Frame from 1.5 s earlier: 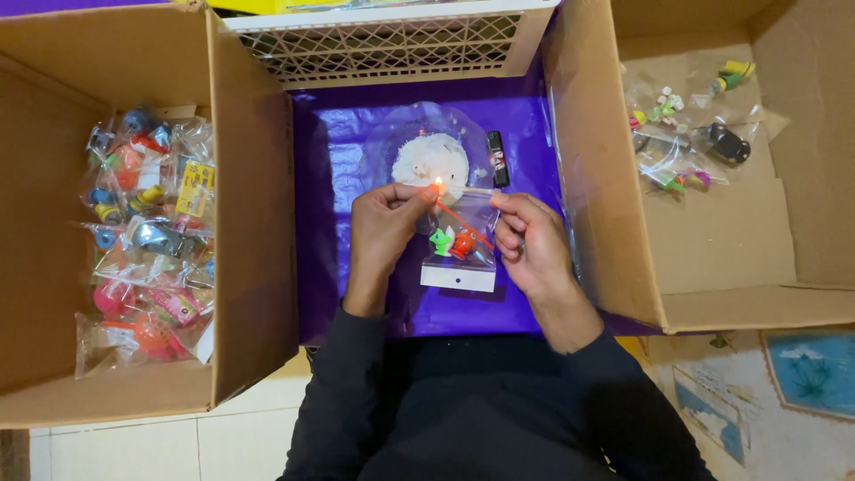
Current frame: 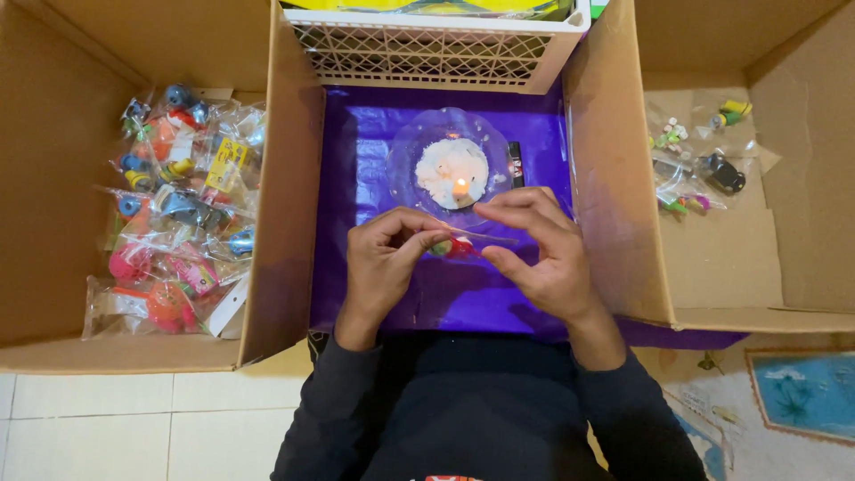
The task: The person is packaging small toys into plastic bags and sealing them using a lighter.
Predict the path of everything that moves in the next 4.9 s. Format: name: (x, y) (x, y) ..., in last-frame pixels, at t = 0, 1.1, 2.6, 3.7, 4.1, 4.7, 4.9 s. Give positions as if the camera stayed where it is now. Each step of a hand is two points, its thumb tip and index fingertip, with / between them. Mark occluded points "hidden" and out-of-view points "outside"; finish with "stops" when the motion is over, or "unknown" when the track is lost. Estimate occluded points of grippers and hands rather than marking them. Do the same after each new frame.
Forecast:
clear bag with white, green and red toy and white header: (453, 247) (455, 251) (452, 262) (469, 288) (467, 280) (472, 250) (480, 244)
left hand: (452, 228)/(446, 226) (453, 239)/(449, 237) (439, 226)/(433, 223) (482, 271)/(491, 257) (446, 239)/(439, 224) (449, 201)/(448, 199) (458, 196)/(459, 195)
right hand: (479, 248)/(479, 206) (463, 239)/(461, 234) (480, 230)/(478, 225) (492, 265)/(497, 246) (503, 230)/(491, 232) (519, 206)/(508, 213) (527, 204)/(520, 210)

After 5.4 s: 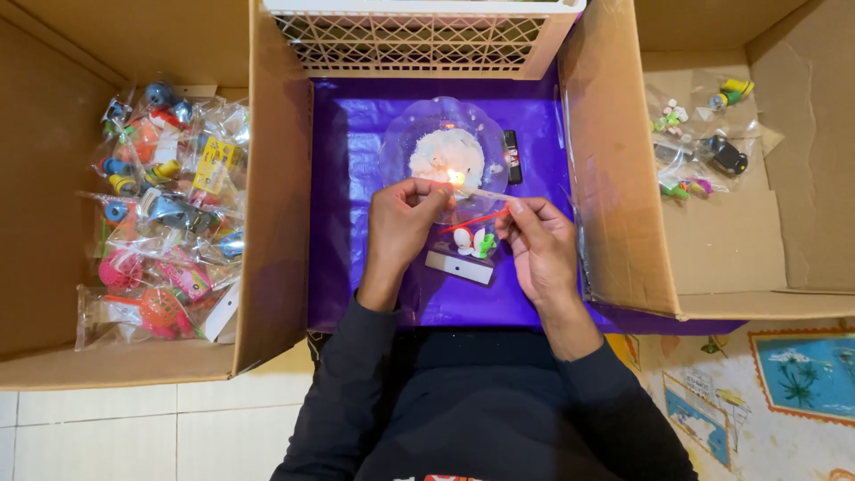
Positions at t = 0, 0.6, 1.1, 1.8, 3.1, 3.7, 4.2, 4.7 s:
clear bag with white, green and red toy and white header: (466, 238) (467, 240) (455, 235) (453, 252) (175, 165) stops
clear bag with orange, yellow and blue toy: hidden hidden hidden hidden hidden hidden (640, 129) (664, 123)
left hand: (453, 188)/(452, 190) (454, 183)/(453, 189) (436, 178)/(434, 184) (431, 215)/(433, 210) (109, 329)/(162, 382) (399, 426)/(387, 385) (700, 365)/(725, 323) (703, 340)/(715, 316)
right hand: (513, 202)/(509, 206) (517, 201)/(511, 209) (501, 191)/(496, 200) (487, 214)/(485, 219) (265, 226)/(253, 200) (667, 348)/(673, 310) (657, 97)/(685, 72) (669, 100)/(669, 99)

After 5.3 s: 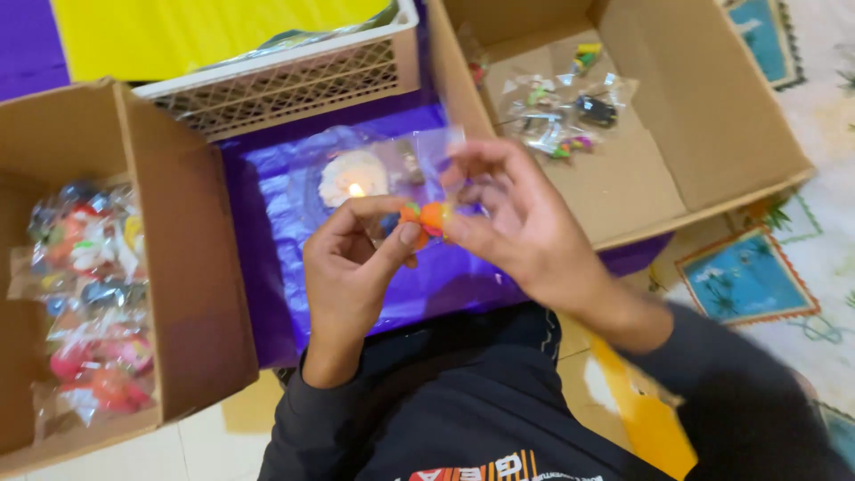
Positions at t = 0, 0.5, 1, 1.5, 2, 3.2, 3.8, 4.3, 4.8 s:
clear bag with orange, yellow and blue toy: (425, 216) (351, 264) (331, 280) (367, 320) (392, 300) (395, 298) stops
left hand: (416, 225)/(409, 209) (353, 279)/(338, 253) (315, 265)/(293, 258) (377, 293)/(370, 275) (368, 282)/(367, 271) (381, 279)/(382, 265) (366, 282)/(375, 268) (359, 292)/(372, 269) (357, 292)/(368, 267)
right hand: (449, 224)/(456, 158) (392, 253)/(388, 250) (381, 265)/(384, 264) (390, 270)/(386, 243) (407, 268)/(406, 252) (400, 268)/(385, 262) (415, 266)/(401, 260) (421, 263)/(407, 257) (424, 260)/(410, 255)

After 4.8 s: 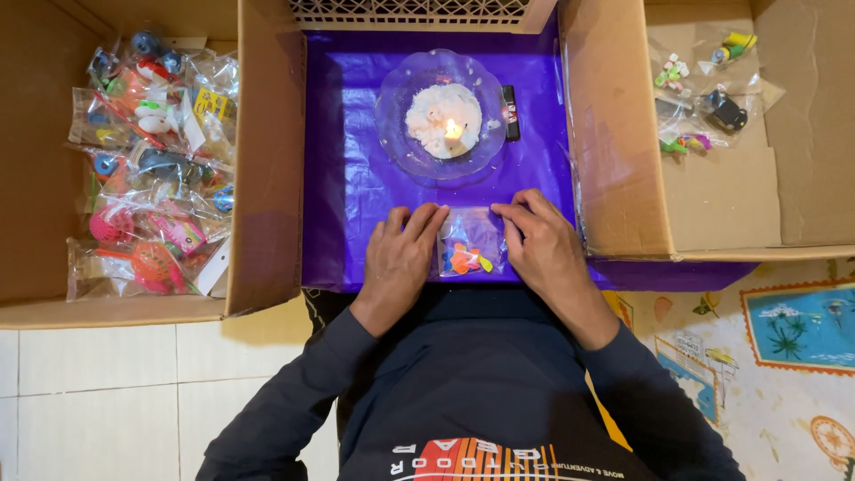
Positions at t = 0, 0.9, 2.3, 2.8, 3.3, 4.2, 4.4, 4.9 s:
left hand: (427, 234)/(445, 211) (444, 221)/(441, 210) (443, 218)/(445, 221) (442, 222)/(440, 227) (444, 226)/(447, 223) (442, 242)/(454, 229) (440, 242)/(451, 229) (427, 246)/(449, 224)
right hand: (508, 219)/(494, 210) (498, 206)/(493, 196) (497, 219)/(488, 218) (498, 221)/(492, 222) (505, 230)/(489, 225) (506, 234)/(474, 223) (516, 234)/(480, 221) (522, 240)/(498, 222)

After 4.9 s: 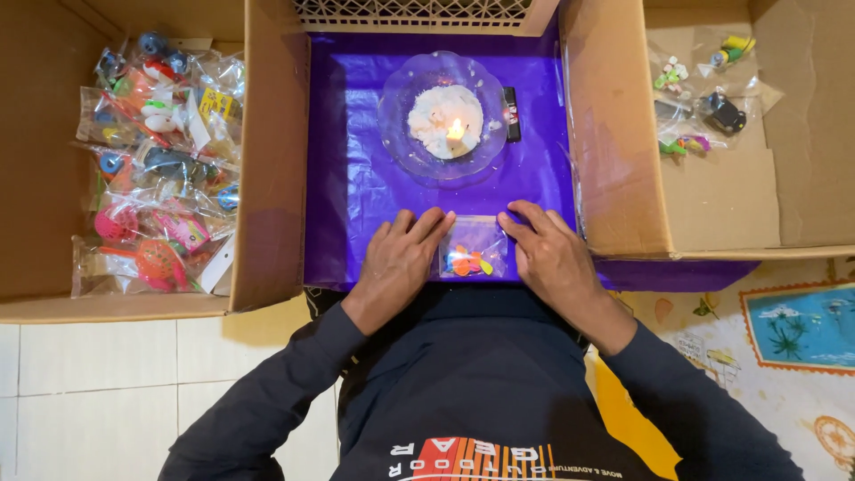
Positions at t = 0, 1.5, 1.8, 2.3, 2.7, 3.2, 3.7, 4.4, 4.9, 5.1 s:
clear bag with orange, yellow and blue toy: (472, 251) (447, 260) stops
left hand: (429, 244)/(451, 222) (456, 225)/(449, 220) (454, 228)/(441, 222) (442, 223)/(444, 226) (442, 229)/(443, 230) (442, 236)/(441, 231) (439, 246)/(451, 230) (411, 256)/(440, 233) (443, 230)/(442, 224) (447, 226)/(446, 216)
right hand: (524, 238)/(500, 220) (484, 245)/(484, 235) (485, 243)/(485, 235) (493, 234)/(482, 232) (494, 235)/(486, 236) (494, 240)/(487, 242) (494, 244)/(467, 233) (520, 243)/(486, 236) (472, 231)/(486, 233) (471, 233)/(470, 222)

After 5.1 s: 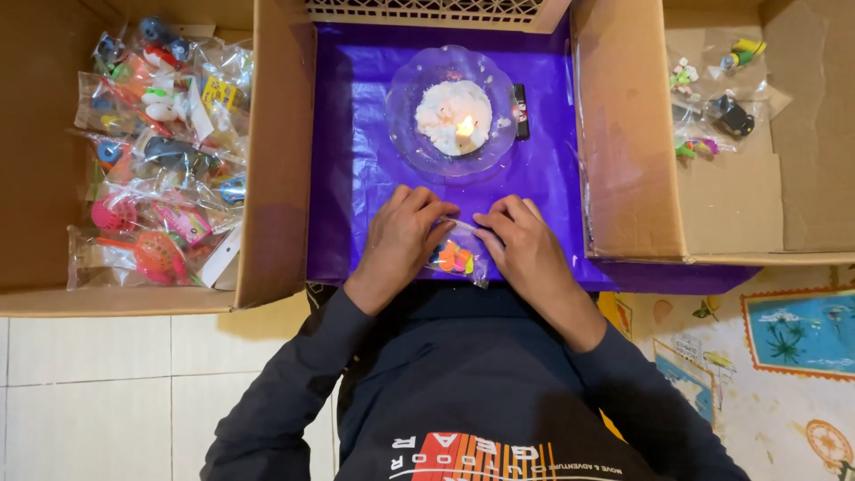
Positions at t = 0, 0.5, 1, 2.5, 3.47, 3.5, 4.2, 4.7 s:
clear bag with orange, yellow and blue toy: (456, 255) (451, 249) (451, 230) (424, 168) (410, 155) (411, 155) (429, 154) (444, 154)
left hand: (454, 225)/(453, 214) (463, 234)/(463, 213) (458, 206)/(459, 204) (400, 138)/(399, 146) (381, 125)/(383, 139) (382, 124)/(384, 139) (400, 123)/(401, 132) (418, 118)/(419, 130)
right hand: (478, 232)/(477, 221) (480, 232)/(478, 222) (475, 209)/(474, 191) (470, 142)/(476, 154) (449, 122)/(468, 141) (450, 122)/(470, 141) (471, 125)/(481, 141) (486, 122)/(498, 140)

